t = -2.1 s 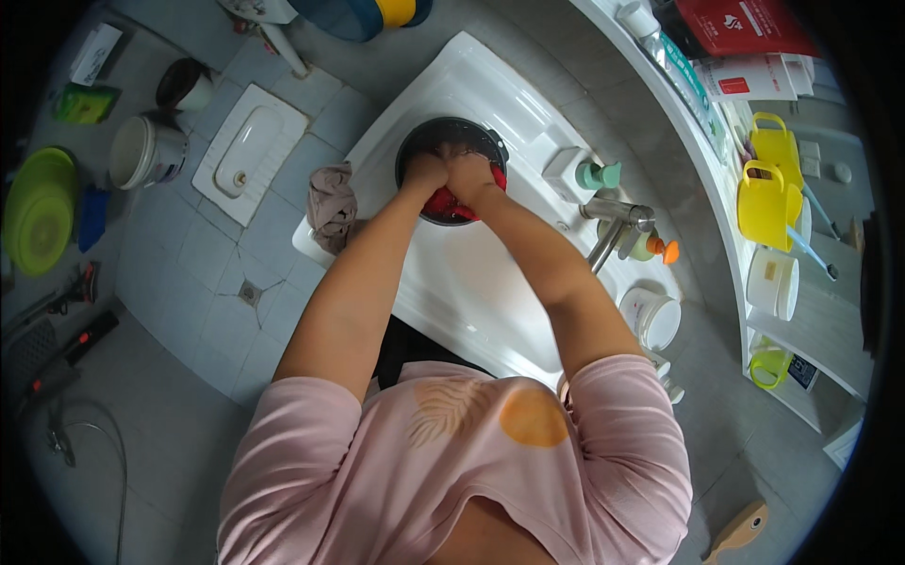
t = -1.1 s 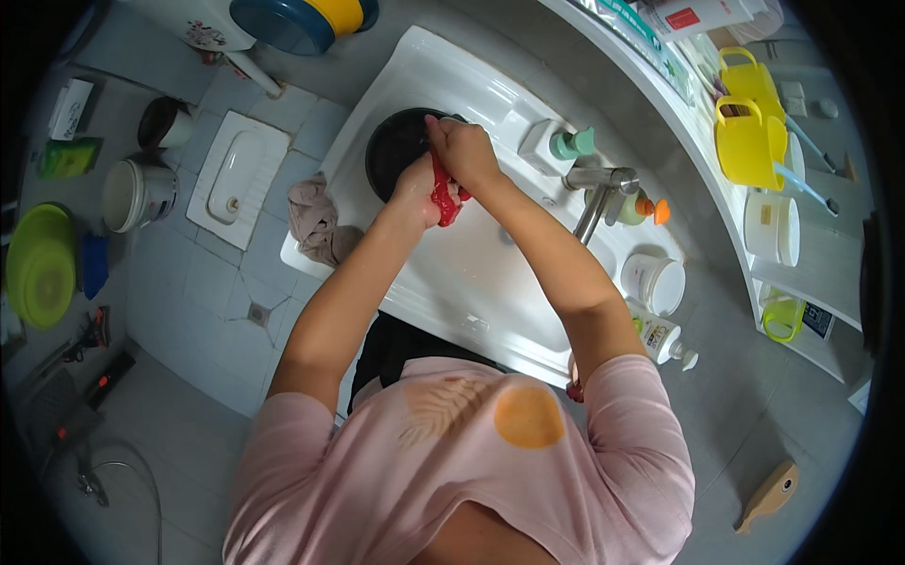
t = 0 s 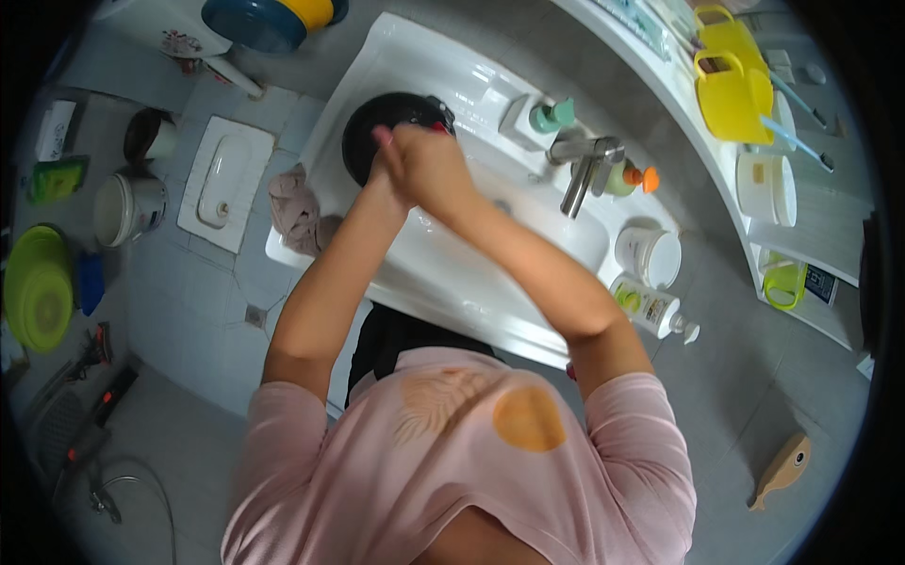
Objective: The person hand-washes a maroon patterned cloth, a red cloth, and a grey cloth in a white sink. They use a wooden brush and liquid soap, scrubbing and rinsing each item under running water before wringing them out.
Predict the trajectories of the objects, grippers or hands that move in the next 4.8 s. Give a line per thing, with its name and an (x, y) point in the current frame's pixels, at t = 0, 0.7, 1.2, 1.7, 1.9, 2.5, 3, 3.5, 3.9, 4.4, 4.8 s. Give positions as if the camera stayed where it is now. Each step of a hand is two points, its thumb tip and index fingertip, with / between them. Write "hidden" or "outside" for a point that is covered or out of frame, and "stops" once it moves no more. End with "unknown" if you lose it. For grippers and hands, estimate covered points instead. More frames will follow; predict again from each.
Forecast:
red cloth: (437, 131) (432, 116) (456, 135) (551, 174) (596, 265) (549, 337) (551, 307) (491, 213) (486, 206) (528, 227) (490, 232)
left hand: (418, 131)/(432, 138) (409, 118)/(431, 121) (401, 74)/(431, 86) (543, 135)/(572, 104) (620, 261)/(634, 204) (518, 323)/(516, 321) (524, 255)/(517, 249) (459, 244)/(463, 244) (466, 239)/(472, 231) (501, 200)/(505, 183) (505, 244)/(504, 235)
right hand: (392, 131)/(410, 136) (401, 100)/(415, 111) (519, 66)/(500, 110) (613, 159)/(586, 166) (614, 311)/(591, 281) (598, 356)/(607, 354) (604, 297)/(603, 290) (501, 263)/(500, 249) (494, 252)/(497, 241) (546, 256)/(545, 235) (480, 278)/(480, 249)

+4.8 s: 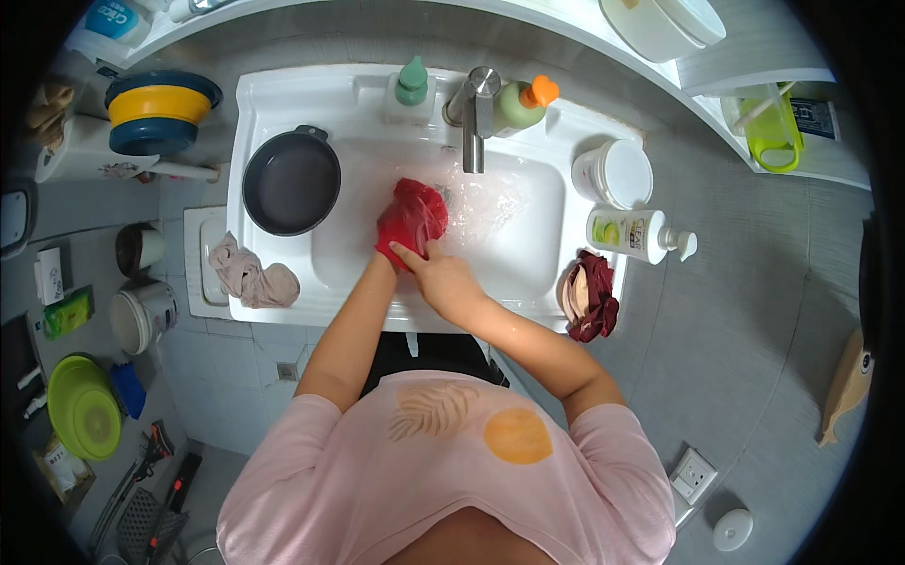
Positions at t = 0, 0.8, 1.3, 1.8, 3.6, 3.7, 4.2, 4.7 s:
red cloth: (412, 222) (406, 219) (407, 218) (408, 236) (413, 267) (414, 272) (416, 267) (445, 241)
left hand: (438, 226)/(435, 218) (425, 200)/(427, 201) (432, 204)/(433, 200) (406, 206)/(426, 196) (437, 279)/(448, 275) (438, 269)/(450, 266) (437, 238)/(448, 248) (435, 210)/(446, 218)
right hand: (414, 272)/(401, 244) (547, 77)/(525, 100) (545, 83)/(522, 99) (432, 217)/(431, 201) (419, 259)/(426, 234) (422, 266)/(422, 241) (436, 241)/(448, 233) (452, 246)/(441, 246)

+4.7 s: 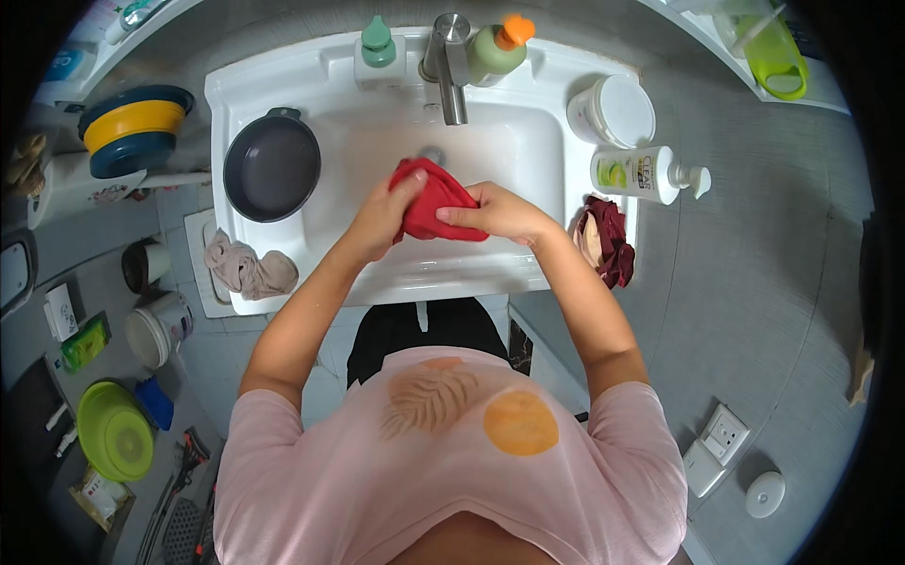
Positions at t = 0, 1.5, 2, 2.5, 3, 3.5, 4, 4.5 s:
red cloth: (436, 202) (441, 234) (442, 227) (428, 199) (441, 219) (448, 220) (470, 200) (457, 228)
left hand: (419, 170)/(434, 177) (442, 184)/(456, 188) (454, 186)/(470, 188) (384, 142)/(408, 146) (438, 171)/(462, 175) (441, 175)/(462, 188) (470, 201)/(474, 194) (448, 216)/(457, 213)
right hand: (443, 206)/(433, 208) (417, 166)/(432, 186) (423, 155)/(437, 174) (438, 182)/(424, 204) (414, 164)/(431, 177) (435, 154)/(445, 165) (496, 151)/(476, 162) (465, 191)/(457, 200)

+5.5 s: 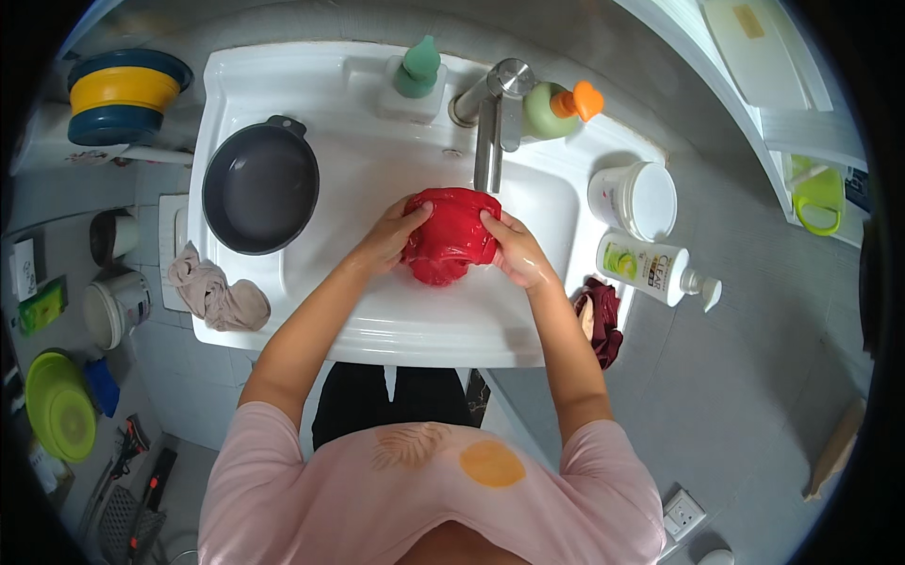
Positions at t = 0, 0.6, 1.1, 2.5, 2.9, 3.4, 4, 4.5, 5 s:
red cloth: (451, 233) (441, 259) (450, 248) (431, 245) (415, 226) (407, 235) (395, 232) (413, 235) (422, 244)
left hand: (431, 202)/(439, 199) (438, 218)/(430, 226) (451, 222)/(461, 222) (393, 220)/(387, 217) (378, 219)/(372, 207) (373, 232)/(367, 219) (404, 216)/(415, 218) (399, 209)/(407, 218) (418, 223)/(417, 226)
right hand: (484, 211)/(468, 210) (451, 226)/(457, 222) (444, 213)/(447, 211) (479, 264)/(485, 230) (459, 239)/(459, 215) (451, 251)/(447, 221) (398, 224)/(408, 225) (412, 241)/(416, 221) (441, 207)/(448, 213)

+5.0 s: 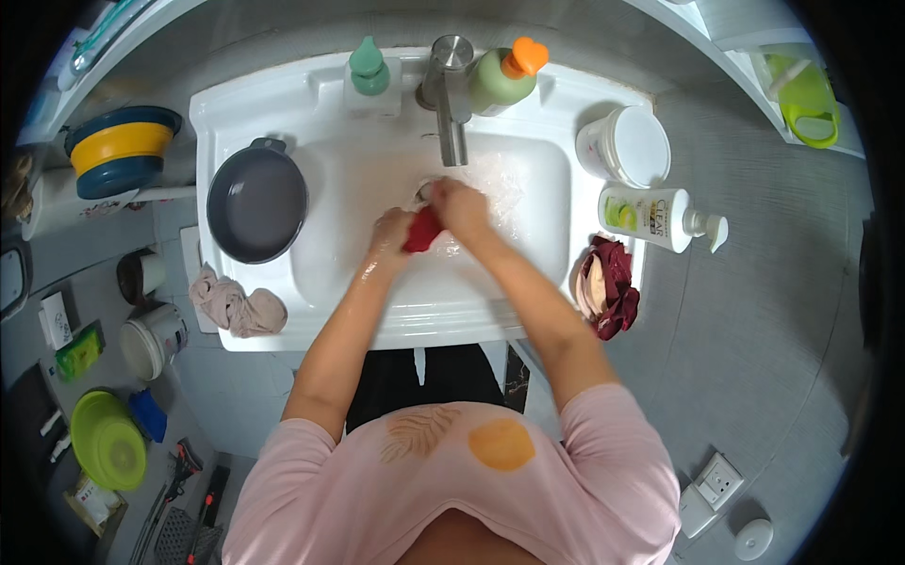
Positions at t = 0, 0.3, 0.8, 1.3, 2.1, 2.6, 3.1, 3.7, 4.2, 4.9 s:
red cloth: (421, 229) (430, 225) (456, 211) (454, 218) (427, 221) (546, 260) (621, 267) stops
small dark grey basin: (257, 203) (257, 203) (257, 203) (257, 203) (257, 203) (257, 203) (257, 200) (278, 216) (338, 225) (303, 192)
left hand: (415, 210)/(415, 213) (412, 244)/(395, 214) (438, 216)/(432, 196) (378, 195)/(390, 180) (432, 158)/(426, 194) (389, 239)/(394, 240) (260, 239)/(268, 238) (274, 264)/(265, 249) (312, 269)/(282, 236) (271, 241)/(240, 202)
right hand: (431, 190)/(440, 195) (459, 235)/(453, 214) (477, 213)/(464, 201) (472, 212)/(428, 218) (407, 243)/(412, 243) (533, 289)/(555, 251) (628, 265)/(647, 249) (478, 269)/(472, 256) (424, 246)/(418, 245) (438, 213)/(428, 218)

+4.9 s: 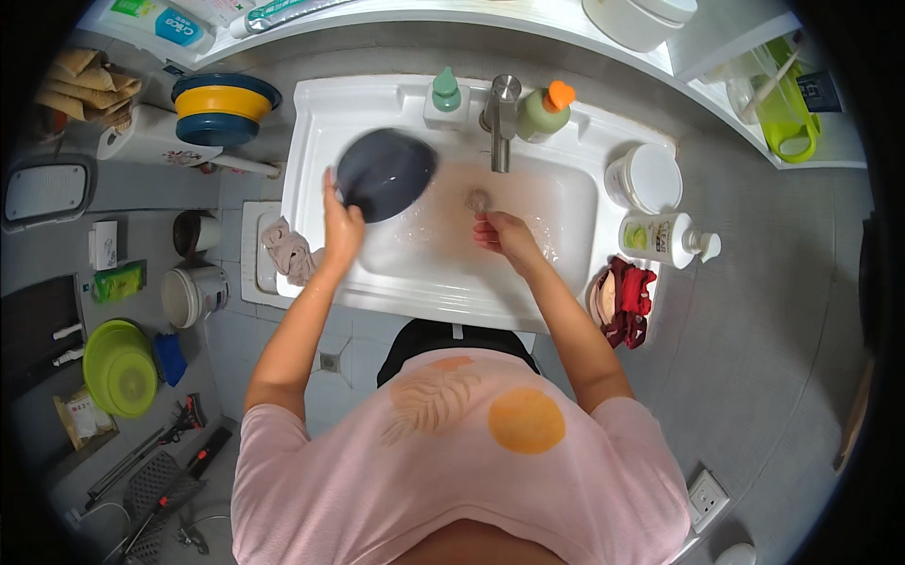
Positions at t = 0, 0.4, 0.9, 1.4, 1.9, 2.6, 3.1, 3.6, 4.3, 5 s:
small dark grey basin: (385, 174) (329, 134) (334, 138) (385, 177) (486, 187) (492, 198) (486, 200) (473, 203) (477, 200) (466, 183)
beige-grey cloth: (290, 251) (290, 251) (290, 251) (290, 251) (290, 251) (295, 260) (296, 224) (440, 116) (514, 210) (479, 194)
left hand: (349, 206)/(333, 169) (322, 160)/(332, 164) (320, 197)/(328, 198) (368, 215)/(359, 200) (463, 221)/(452, 199) (278, 251)/(257, 245) (277, 213)/(273, 202) (401, 104)/(404, 77) (454, 207)/(464, 203) (474, 226)/(484, 213)
right hand: (486, 215)/(477, 219) (489, 233)/(485, 219) (479, 230)/(475, 214) (529, 165)/(519, 162) (543, 155)/(556, 147) (517, 229)/(521, 207) (509, 233)/(516, 208) (496, 235)/(503, 206) (493, 235)/(496, 214) (490, 224)/(495, 205)

